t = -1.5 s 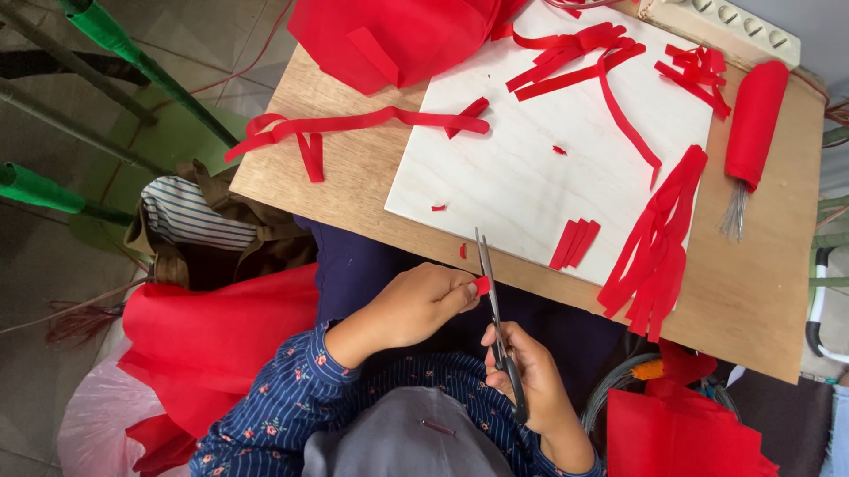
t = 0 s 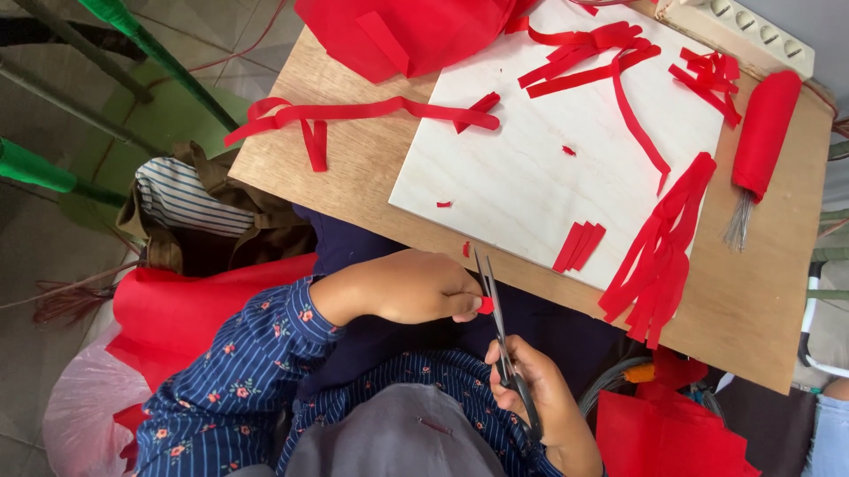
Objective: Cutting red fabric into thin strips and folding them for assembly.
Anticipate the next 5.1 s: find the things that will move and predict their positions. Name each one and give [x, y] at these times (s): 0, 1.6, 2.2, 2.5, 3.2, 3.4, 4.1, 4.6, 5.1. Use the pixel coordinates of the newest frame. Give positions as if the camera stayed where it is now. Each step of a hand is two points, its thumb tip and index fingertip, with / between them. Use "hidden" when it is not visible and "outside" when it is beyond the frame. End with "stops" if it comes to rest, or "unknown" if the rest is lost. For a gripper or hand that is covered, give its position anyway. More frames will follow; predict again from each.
black-handled scissors: [504, 347] [522, 329] [541, 362] stops
bunch of red fabric strips: [484, 306] [458, 316] [627, 405] [781, 396] [682, 245] stops
folded red fabric strip: [590, 246] [590, 246] [590, 246] [590, 246] [590, 246] [590, 246] [592, 238] [518, 289] [495, 280]
left hand: [472, 302]/[453, 324] [546, 346]/[537, 362] [540, 390]/[533, 399] [499, 391]/[496, 405] [472, 348]/[476, 357] [475, 346]/[481, 351] [493, 335]/[501, 340] [521, 310]/[517, 268] [482, 276]/[486, 280]
right hand: [493, 394]/[488, 365] [539, 349]/[543, 318] [750, 424]/[745, 414] outside [729, 155]/[749, 143] [795, 178]/[824, 146] [567, 263]/[564, 246] [523, 287]/[535, 286] [515, 279]/[519, 265]

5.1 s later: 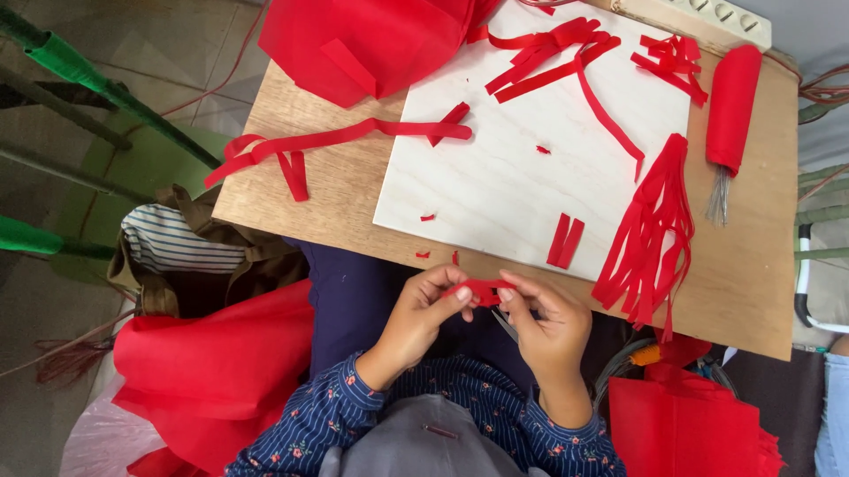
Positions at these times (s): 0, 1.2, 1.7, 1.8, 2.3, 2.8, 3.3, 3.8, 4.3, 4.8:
folded red fabric strip: [483, 290] [407, 311] [470, 294] [443, 336] [404, 303] [472, 337] [432, 359] [447, 309] [449, 351] [452, 360]
folded red fabric strip: [558, 240] [558, 240] [558, 240] [559, 241] [516, 303] [497, 313] [488, 322] [456, 310] [488, 321] [489, 334]
left hand: [470, 288]/[474, 291] [357, 245]/[358, 239] [475, 302]/[474, 298] [474, 307]/[475, 305] [502, 328]/[504, 320] [485, 334]/[485, 328] [444, 324]/[443, 318] [469, 283]/[466, 273] [491, 332]/[493, 324] [492, 346]/[492, 337]
right hand: [502, 287]/[504, 273] [455, 380]/[458, 378] [532, 277]/[556, 243] [533, 281]/[549, 252] [516, 301]/[529, 291] [509, 301]/[502, 290] [504, 311]/[499, 301] [490, 314]/[488, 286] [493, 310]/[490, 298] [488, 324]/[492, 317]

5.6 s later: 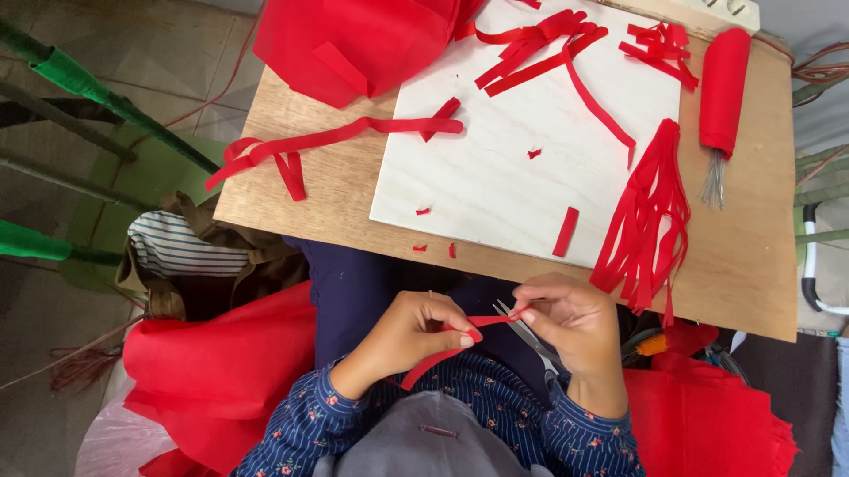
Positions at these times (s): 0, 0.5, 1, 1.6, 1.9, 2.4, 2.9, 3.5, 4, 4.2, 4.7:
folded red fabric strip: [435, 359] [456, 351] [402, 297] [474, 291] [480, 299] [465, 291] [457, 286] [465, 313] [448, 286] [423, 274] [391, 263]
folded red fabric strip: [491, 321] [506, 320] [402, 297] [474, 291] [480, 299] [465, 291] [457, 286] [465, 313] [448, 286] [423, 274] [391, 263]
folded red fabric strip: [565, 232] [565, 232] [565, 232] [565, 232] [565, 232] [567, 230] [524, 289] [516, 298] [493, 288] [471, 288] [429, 254]
left hand: [476, 344]/[476, 338] [471, 360]/[475, 355] [414, 262]/[414, 258] [474, 280]/[485, 277] [490, 296]/[501, 290] [472, 285]/[487, 306] [493, 295]/[495, 277] [492, 316]/[484, 318] [493, 297]/[490, 278] [465, 271]/[454, 269] [437, 261]/[430, 269]
right hand: [517, 317]/[524, 293] [556, 293]/[560, 288] [457, 394]/[462, 400] [474, 285]/[485, 278] [481, 286]/[499, 276] [551, 256]/[571, 222] [532, 285]/[536, 264] [539, 276]/[526, 280] [504, 295]/[503, 294] [476, 313]/[481, 301] [478, 332]/[479, 294]

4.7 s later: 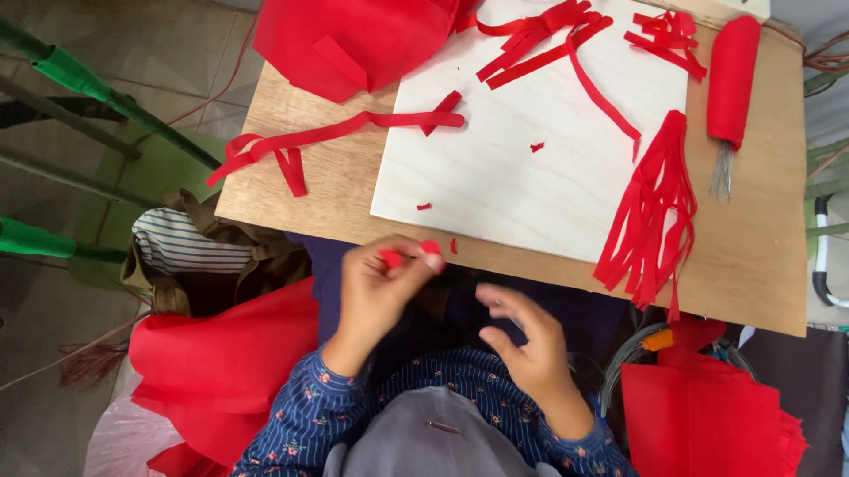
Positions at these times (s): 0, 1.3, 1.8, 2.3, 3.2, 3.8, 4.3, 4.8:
folded red fabric strip: [393, 260] [448, 270] [487, 296] [518, 281] [491, 338] [448, 281] [459, 269] [481, 212]
folded red fabric strip: [430, 250] [448, 271] [488, 297] hidden hidden hidden hidden hidden
long red fabric strip: [596, 97] [596, 97] [596, 97] [596, 97] [596, 97] [591, 87] [576, 92] [525, 199]
left hand: [439, 257]/[432, 265] [451, 261]/[475, 270] [491, 292]/[509, 296] [498, 306]/[519, 309] [526, 439]/[534, 415] [455, 262]/[469, 281] [461, 249]/[473, 262] [483, 169]/[501, 171]
right hand: [481, 329]/[482, 291] [482, 336]/[490, 326] [481, 291]/[492, 282] [549, 213]/[585, 209] [529, 393]/[526, 388] [577, 123]/[584, 119] [575, 128]/[568, 120] [520, 217]/[525, 180]

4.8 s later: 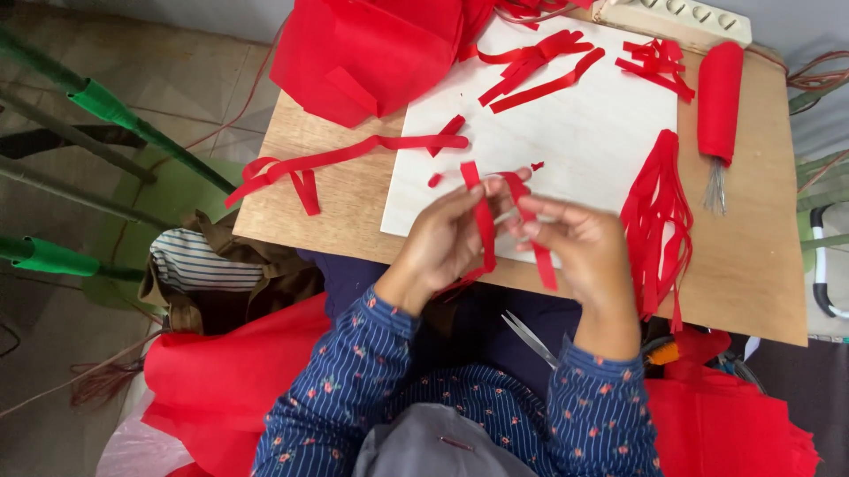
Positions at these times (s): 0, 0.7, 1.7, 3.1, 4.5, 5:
black-handled scissors: [544, 351] [544, 351] [544, 351] [544, 351] [545, 332] [533, 323]
folded red fabric strip: [483, 225] [483, 174] [500, 176] [489, 180] [508, 298] [512, 287]
long red fabric strip: [524, 212] [515, 198] [521, 192] [495, 193] hidden hidden
left hand: [484, 185]/[501, 186] [505, 84]/[533, 71] [542, 120]/[575, 128] [517, 130]/[553, 128] [520, 287]/[512, 327] [518, 291]/[505, 329]
right hand: [520, 230]/[524, 195] [502, 267]/[507, 249] [584, 111]/[566, 101] [552, 317]/[543, 306] [542, 409]/[526, 322] [531, 386]/[505, 324]

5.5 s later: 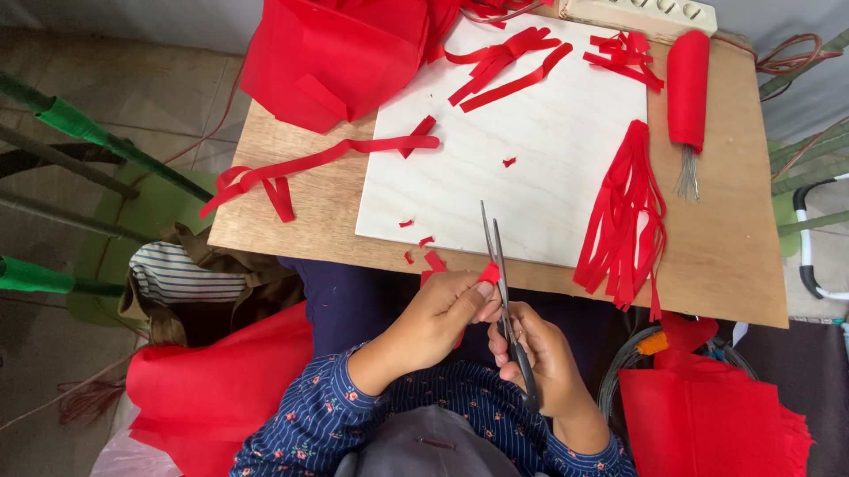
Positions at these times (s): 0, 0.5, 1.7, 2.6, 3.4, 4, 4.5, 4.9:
black-handled scissors: [507, 311] [507, 318] [503, 340] [499, 344] [563, 358] [550, 333] stops
folded red fabric strip: [487, 277] [483, 279] [426, 307] [411, 297] [424, 289] [483, 294] [490, 275] [515, 279]
left hand: [489, 282]/[477, 320] [485, 283]/[459, 317] [467, 309]/[430, 317] [470, 308]/[432, 313] [434, 263]/[467, 293] [507, 304]/[544, 292] [498, 258]/[532, 252] [525, 271]/[542, 288]
right hand: [501, 369]/[485, 325] [506, 370]/[490, 333] [517, 403]/[501, 364] [515, 405]/[502, 365] [583, 394]/[580, 348] [520, 318]/[544, 302] [527, 339]/[539, 322] [522, 276]/[529, 268]

